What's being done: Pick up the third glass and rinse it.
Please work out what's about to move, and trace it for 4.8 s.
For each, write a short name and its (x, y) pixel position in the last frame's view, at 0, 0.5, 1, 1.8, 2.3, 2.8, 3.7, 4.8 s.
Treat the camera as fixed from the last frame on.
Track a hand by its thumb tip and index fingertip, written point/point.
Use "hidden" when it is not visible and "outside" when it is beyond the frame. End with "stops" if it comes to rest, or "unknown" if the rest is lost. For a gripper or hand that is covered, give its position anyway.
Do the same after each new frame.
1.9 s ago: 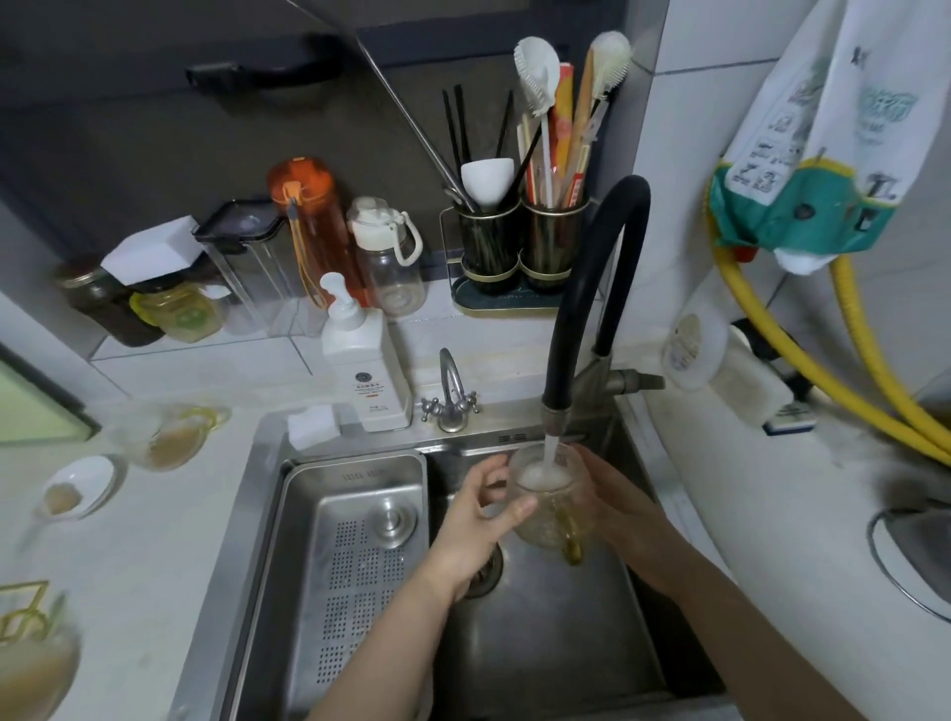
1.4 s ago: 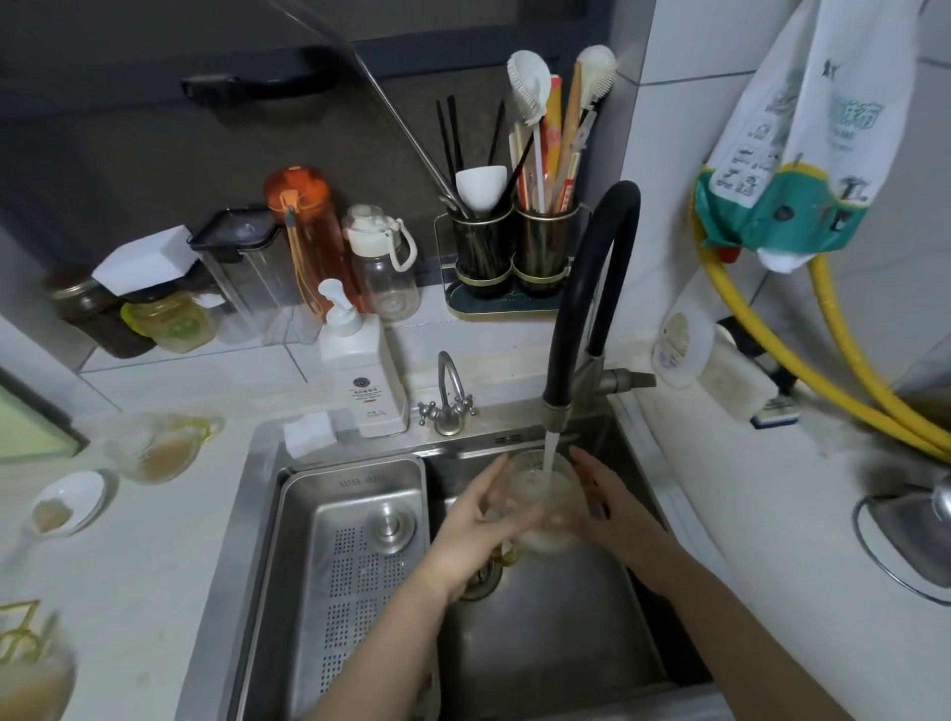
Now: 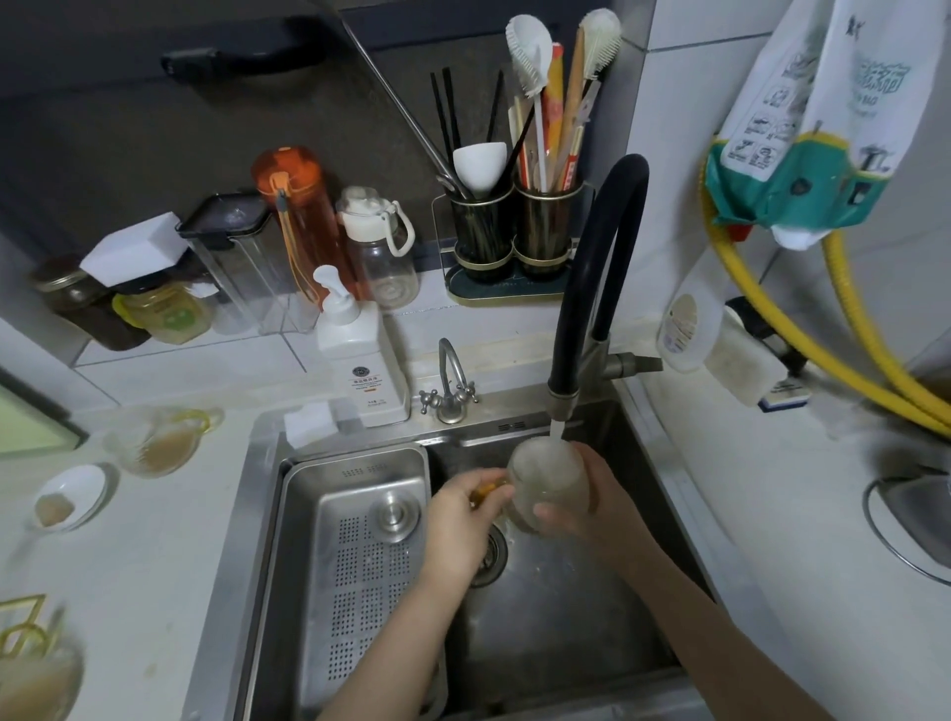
textured glass mug with yellow handle: (547, 483) (549, 503) (545, 487) (547, 488) (550, 474) (537, 464) (535, 466) (537, 485)
left hand: (512, 489)/(513, 473) (523, 483)/(526, 459) (544, 467)/(531, 441) (508, 449)/(500, 430) (526, 441)/(523, 445) (533, 454)/(504, 412) (538, 444)/(516, 417) (505, 431)/(540, 455)
right hand: (536, 515)/(549, 456) (546, 476)/(551, 492) (546, 453)/(549, 436) (533, 511)/(557, 445) (543, 520)/(556, 520) (552, 456)/(534, 466) (538, 451)/(514, 452) (533, 445)/(515, 460)

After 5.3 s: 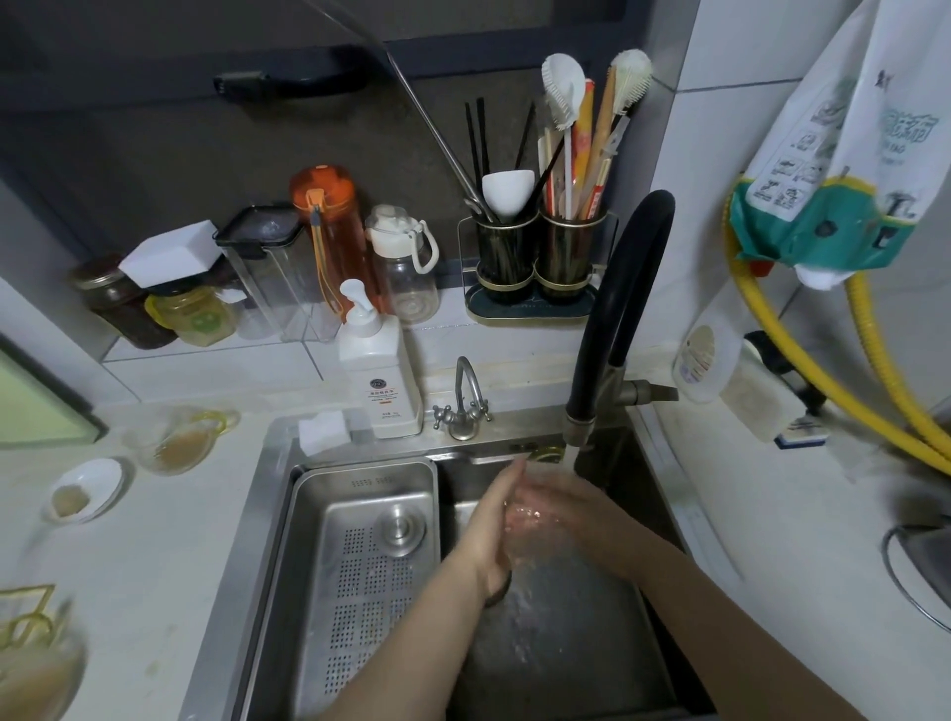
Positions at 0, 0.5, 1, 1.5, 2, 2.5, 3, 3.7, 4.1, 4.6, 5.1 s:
textured glass mug with yellow handle: (544, 505) (536, 511) (537, 505) (532, 501) (553, 469) (565, 530) (579, 508) (583, 476) (584, 488) (570, 516) (544, 549)
left hand: (527, 459)/(551, 482) (514, 450)/(546, 491) (508, 439)/(559, 491) (539, 466)/(519, 453) (591, 489)/(539, 423) (548, 481)/(547, 455) (532, 494)/(536, 489) (544, 475)/(539, 493) (543, 486)/(541, 505) (531, 500)/(515, 487) (521, 528)/(515, 502)
right hand: (521, 497)/(508, 498) (524, 552)/(523, 542) (543, 496)/(536, 501) (547, 473)/(541, 493) (593, 485)/(585, 481) (553, 481)/(541, 470) (572, 495)/(566, 446) (639, 408)/(655, 385) (634, 411)/(641, 395) (570, 519)/(581, 456) (555, 560)/(572, 506)

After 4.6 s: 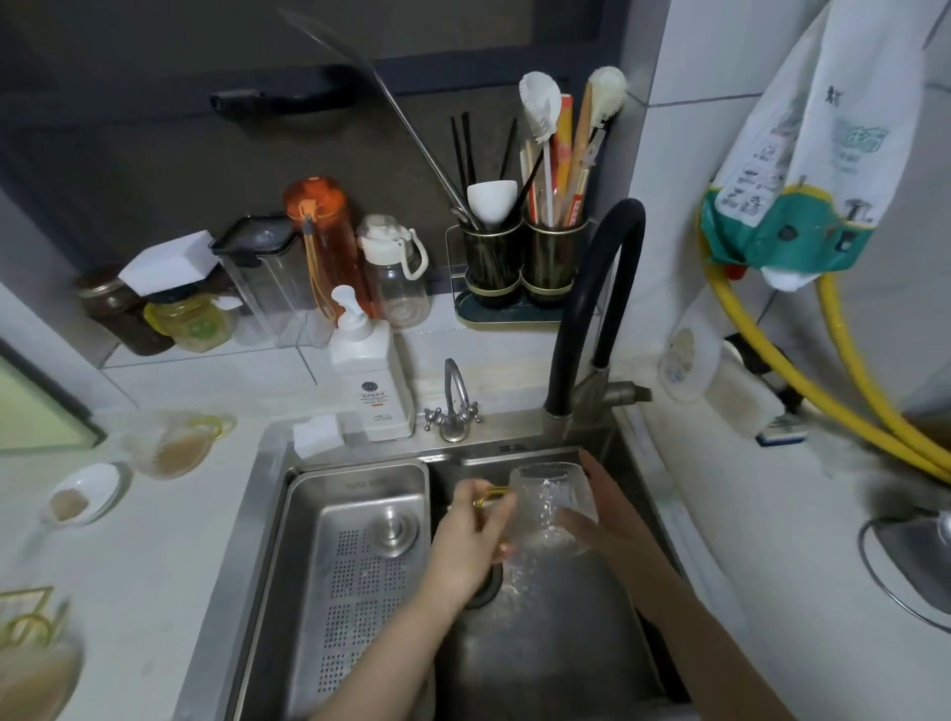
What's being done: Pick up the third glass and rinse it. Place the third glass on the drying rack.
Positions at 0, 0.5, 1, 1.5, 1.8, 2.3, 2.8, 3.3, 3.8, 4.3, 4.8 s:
textured glass mug with yellow handle: (551, 508) (528, 538) (528, 548) (518, 594) (477, 628) outside outside outside outside outside outside
left hand: (514, 494)/(500, 483) (504, 521)/(499, 497) (496, 529)/(496, 571) (489, 591)/(477, 566) (466, 653)/(438, 604) outside outside outside outside outside outside
right hand: (549, 510)/(562, 452) (535, 550)/(552, 498) (536, 543)/(551, 521) (529, 593)/(543, 590) (482, 641)/(481, 576) outside/(71, 673) outside outside outside outside outside

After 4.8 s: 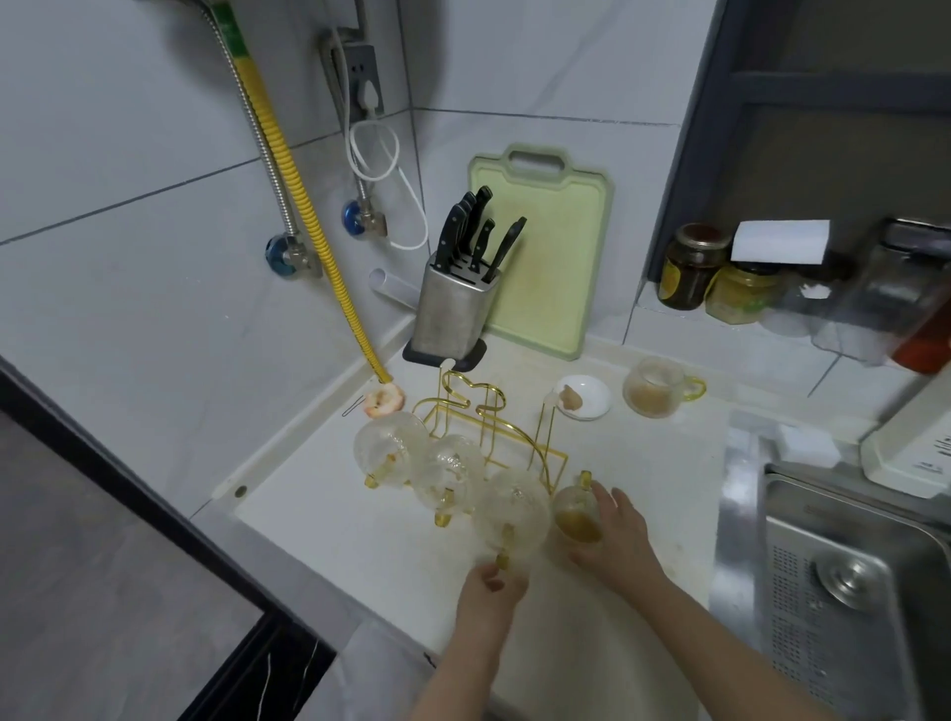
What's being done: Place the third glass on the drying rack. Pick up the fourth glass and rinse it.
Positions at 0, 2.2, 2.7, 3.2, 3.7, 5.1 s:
textured glass mug with yellow handle: (578, 513) outside outside outside outside outside
left hand: (524, 575)/(498, 565) outside outside outside outside outside
right hand: (557, 545)/(592, 479) outside outside outside outside outside

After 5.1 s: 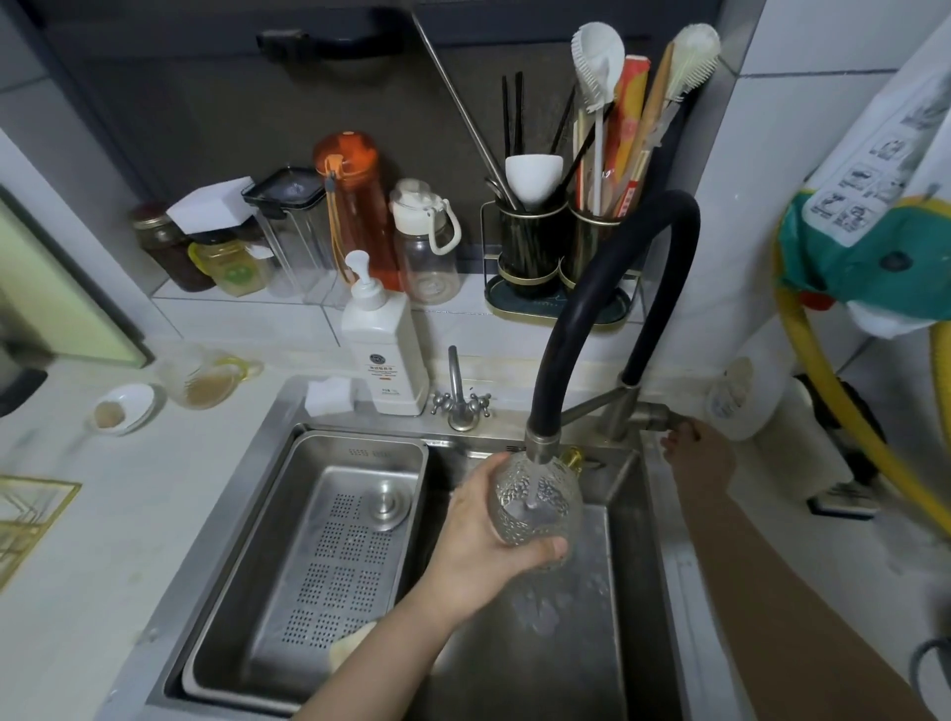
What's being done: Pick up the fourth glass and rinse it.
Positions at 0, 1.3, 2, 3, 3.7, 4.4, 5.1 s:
textured glass mug with yellow handle: (535, 502) (526, 519) (525, 511) (517, 518) (507, 513) (514, 495) (500, 492)
left hand: (571, 546)/(513, 451) (536, 559)/(523, 476) (526, 490)/(517, 468) (509, 448)/(514, 445) (527, 544)/(531, 471) (537, 491)/(518, 452) (490, 458)/(495, 444)
right hand: (680, 428)/(672, 432) (495, 542)/(536, 490) (523, 507)/(557, 473) (540, 483)/(514, 490) (526, 490)/(509, 491) (533, 466)/(505, 475) (485, 470)/(471, 466)

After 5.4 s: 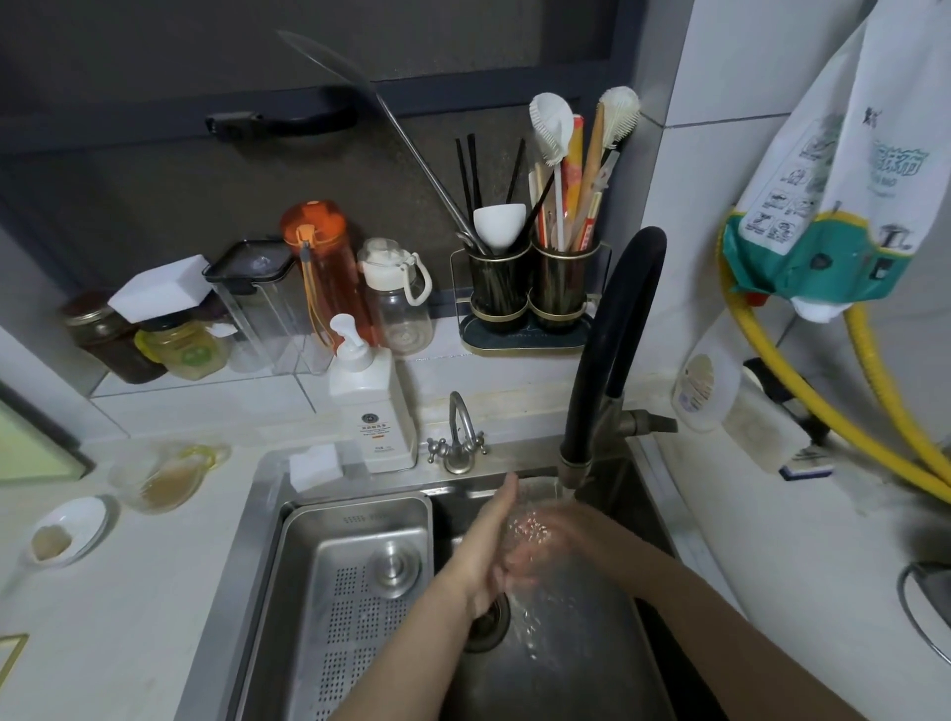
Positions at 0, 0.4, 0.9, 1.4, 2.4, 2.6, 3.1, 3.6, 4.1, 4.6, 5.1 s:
textured glass mug with yellow handle: (538, 523) (534, 528) (538, 542) (545, 549) (558, 532) (558, 543) (554, 535) (545, 549) (546, 549) (554, 538) (543, 548)
left hand: (520, 477)/(535, 494) (527, 488)/(535, 492) (513, 486)/(549, 525) (529, 483)/(534, 505) (537, 484)/(543, 509) (530, 490)/(544, 521) (551, 544)/(550, 491) (564, 556)/(537, 495) (566, 513)/(519, 511) (529, 513)/(524, 488) (564, 577)/(534, 497)
right hand: (538, 509)/(518, 516) (538, 520)/(526, 526) (522, 524)/(506, 534) (531, 517)/(517, 532) (537, 601)/(506, 560) (530, 596)/(501, 544) (554, 516)/(537, 527) (556, 534)/(540, 522) (576, 527)/(559, 512) (574, 515)/(563, 496) (566, 557)/(557, 532)

